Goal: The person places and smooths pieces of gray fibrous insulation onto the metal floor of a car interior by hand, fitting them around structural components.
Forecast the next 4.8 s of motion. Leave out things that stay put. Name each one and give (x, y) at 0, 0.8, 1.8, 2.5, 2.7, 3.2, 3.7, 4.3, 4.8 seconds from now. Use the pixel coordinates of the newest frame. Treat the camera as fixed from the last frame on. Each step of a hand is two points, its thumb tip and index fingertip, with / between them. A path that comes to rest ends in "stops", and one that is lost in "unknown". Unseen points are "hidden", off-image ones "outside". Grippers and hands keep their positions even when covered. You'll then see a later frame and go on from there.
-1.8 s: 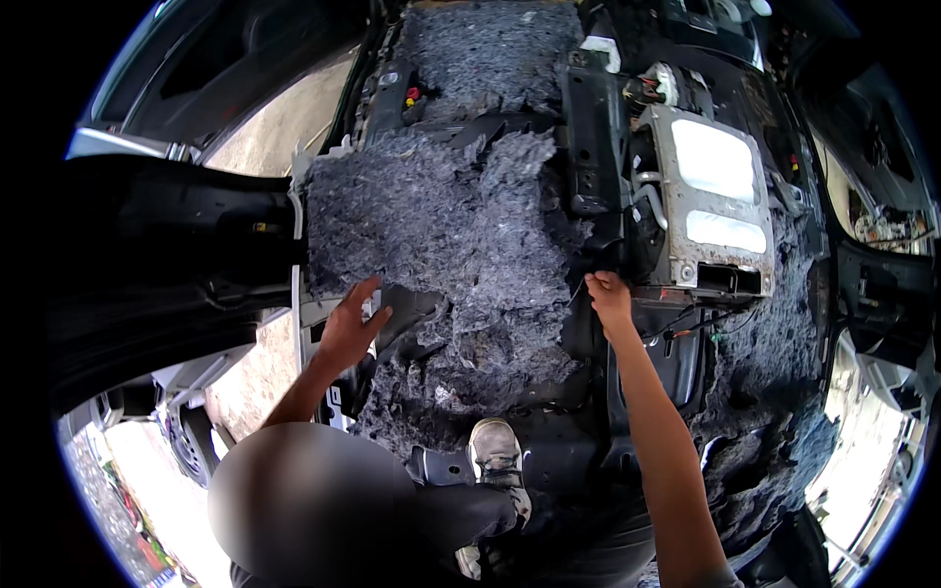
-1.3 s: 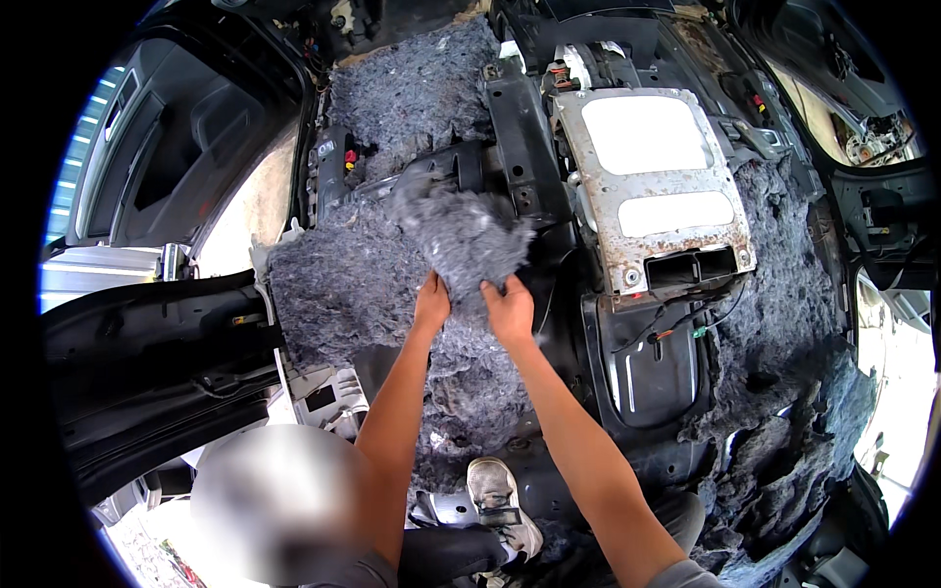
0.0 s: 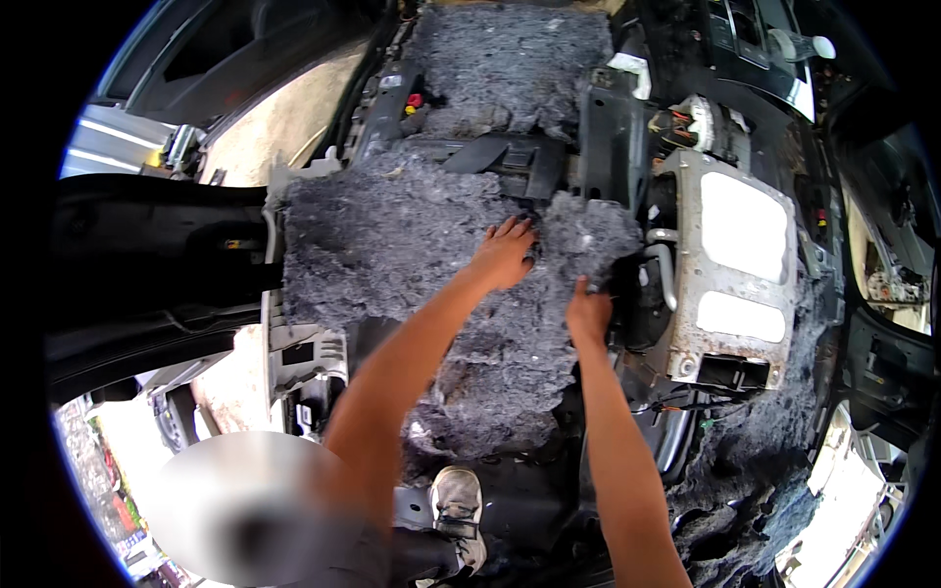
large gray fibrous insulation sheet: (468, 279) (439, 282) (443, 308) (466, 327) (444, 351) (466, 393) (488, 357) (442, 337) (434, 347)
left hand: (518, 263)/(523, 232) (360, 276)/(328, 227) (368, 359)/(348, 326) (399, 415)/(380, 409) (458, 424)/(448, 422) (506, 546)/(523, 518) (439, 319)/(417, 287) (386, 305)/(365, 292) (385, 363)/(361, 337)
right hand: (571, 278)/(585, 281) (481, 360)/(491, 320) (396, 301)/(408, 282) (456, 202)/(469, 169) (402, 185)/(420, 139) (371, 477)/(368, 460) (578, 359)/(601, 340) (506, 283)/(519, 258) (483, 282)/(489, 254)

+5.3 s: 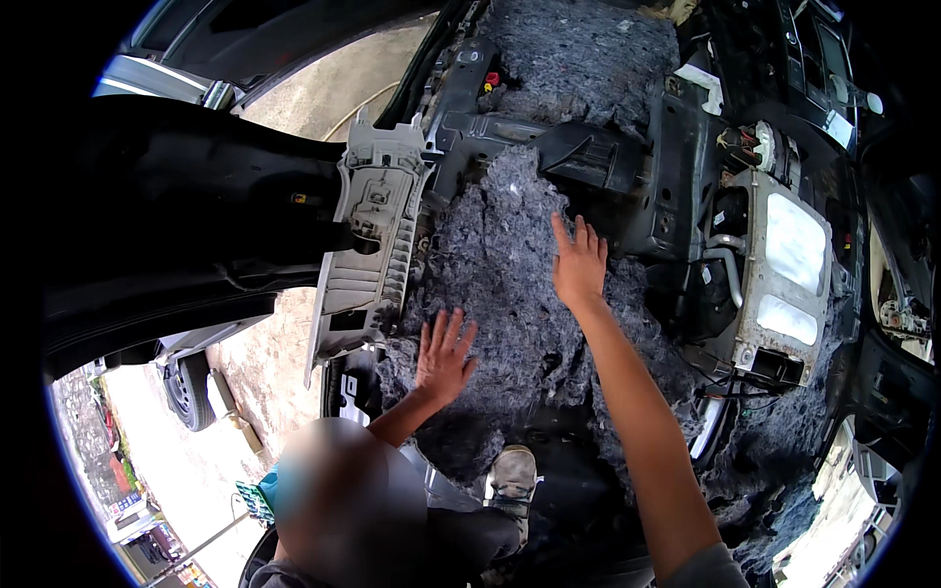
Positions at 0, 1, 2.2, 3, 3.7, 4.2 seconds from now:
left hand: (471, 357)/(467, 320) (469, 342)/(452, 301) (475, 333)/(457, 293) (487, 254)/(459, 228) (477, 238)/(451, 225) (488, 222)/(468, 210)
right hand: (558, 254)/(557, 218) (473, 218)/(476, 174) (493, 220)/(497, 184) (570, 359)/(579, 330) (606, 393)/(617, 368) (607, 393)/(615, 364)

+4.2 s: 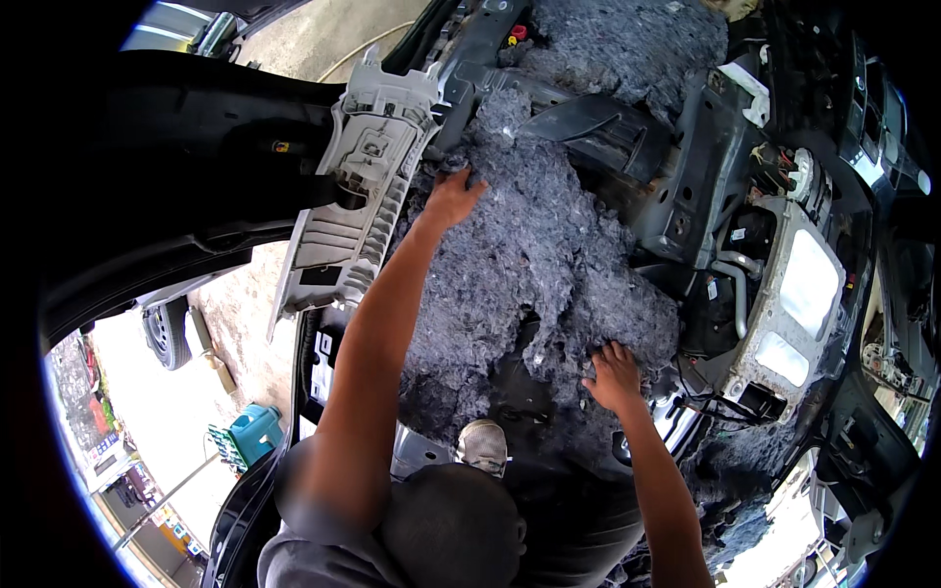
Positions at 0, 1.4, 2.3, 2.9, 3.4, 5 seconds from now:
left hand: (487, 184)/(467, 167) (393, 366)/(383, 341) (399, 345)/(391, 331) (419, 315)/(402, 288) (460, 301)/(446, 267) (541, 357)/(550, 324)
right hand: (582, 379)/(594, 351) (572, 366)/(580, 342) (452, 406)/(455, 385) (522, 394)/(530, 380) (642, 397)/(662, 392) (600, 346)/(603, 348)

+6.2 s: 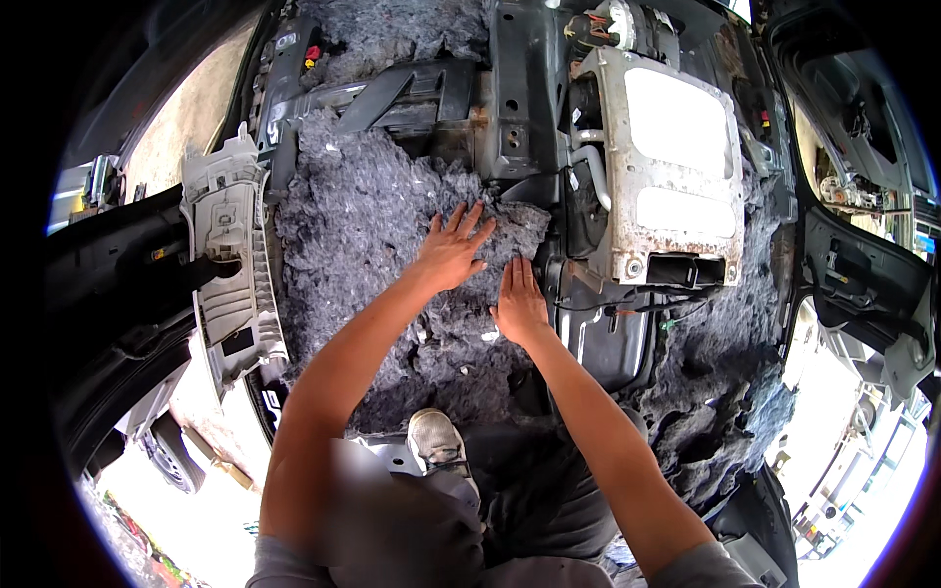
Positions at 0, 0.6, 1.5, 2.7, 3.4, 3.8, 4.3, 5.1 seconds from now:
ragged gray insulation scrap: hidden hidden hidden (633, 444) (633, 444) (633, 444) (633, 444) (492, 371)
left hand: (479, 262)/(490, 221) (483, 263)/(489, 221) (459, 308)/(451, 264) (441, 289)/(442, 253) (448, 374)/(453, 353) (464, 381)/(465, 359) (458, 406)/(458, 389) (384, 345)/(389, 357)
right hand: (496, 306)/(510, 263) (494, 262)/(536, 225) (468, 413)/(474, 373) (577, 456)/(616, 441) (578, 452)/(621, 442) (600, 442)/(630, 426) (602, 434)/(622, 411) (519, 406)/(512, 399)

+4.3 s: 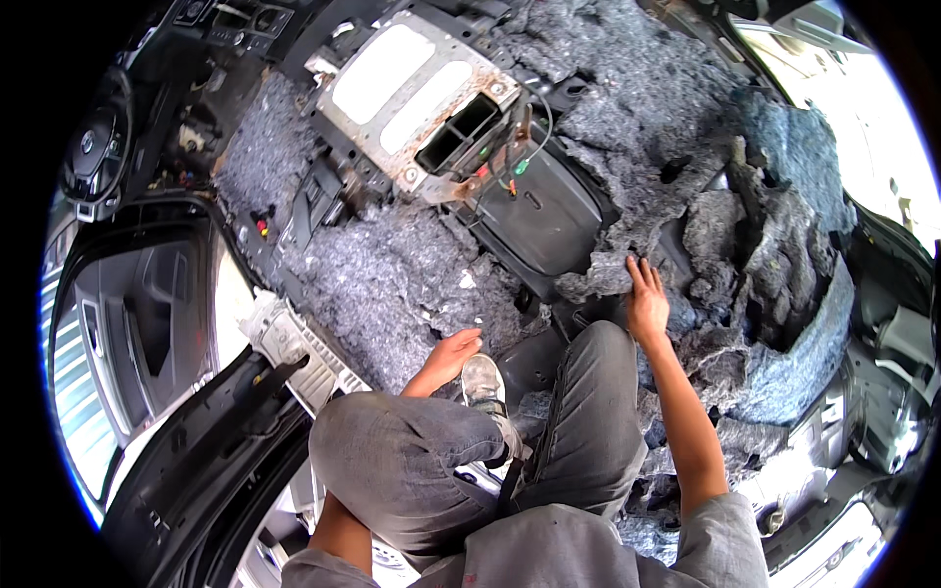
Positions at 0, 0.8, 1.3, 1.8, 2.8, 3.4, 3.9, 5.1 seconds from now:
ragged gray insulation scrap: (600, 276) (486, 303) (489, 322) (474, 322) (491, 323) stops
small gray insulation patch: (710, 235) (710, 235) (710, 235) (710, 235) (710, 235) (719, 217) (597, 257) (359, 223)
left hand: (474, 344)/(475, 333) (364, 332)/(389, 339) (382, 315)/(398, 315) (385, 317)/(399, 313) (377, 321)/(391, 318) (381, 318)/(391, 317) (385, 298)/(402, 293) (343, 234)/(351, 237)
right hand: (630, 290)/(627, 256) (520, 314)/(520, 313) (508, 326)/(509, 298) (497, 318)/(492, 308) (513, 330)/(511, 299) (705, 243)/(726, 231) (619, 266)/(607, 254) (375, 229)/(359, 213)

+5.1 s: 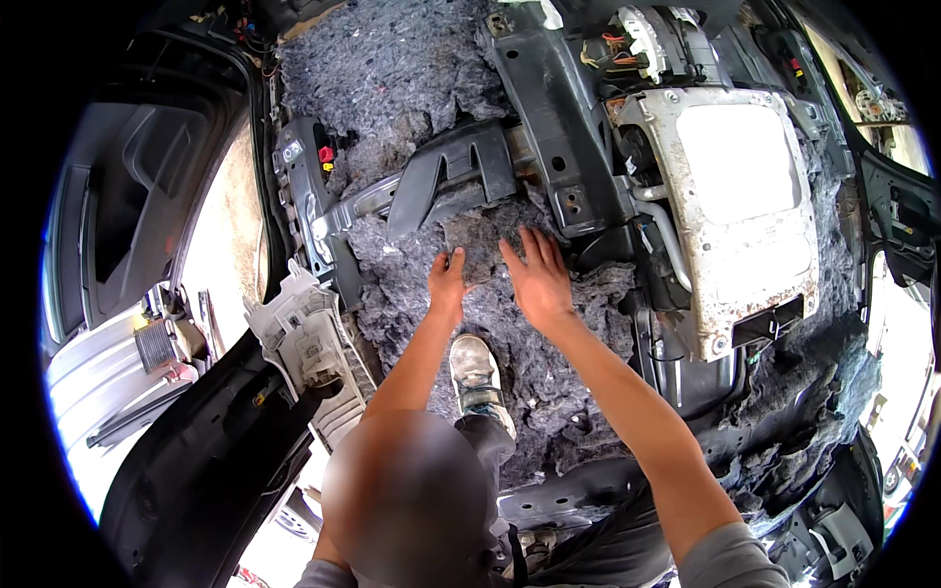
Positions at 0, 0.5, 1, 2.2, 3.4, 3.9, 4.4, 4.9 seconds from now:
small gray insulation patch: (488, 243) (488, 237) (488, 233) (506, 230) (501, 223) (501, 223) (501, 223) hidden
left hand: (461, 245)/(460, 248) (464, 251)/(468, 255) (480, 245)/(480, 267) (482, 266)/(504, 225) (522, 300)/(509, 250) (526, 303)/(515, 248) (525, 304)/(514, 249) (516, 303)/(515, 251)
right hand: (517, 272)/(507, 240) (523, 264)/(514, 229) (491, 266)/(497, 233) (541, 285)/(523, 260) (517, 258)/(516, 228) (517, 239)/(516, 205) (514, 222)/(515, 195) (515, 266)/(521, 240)

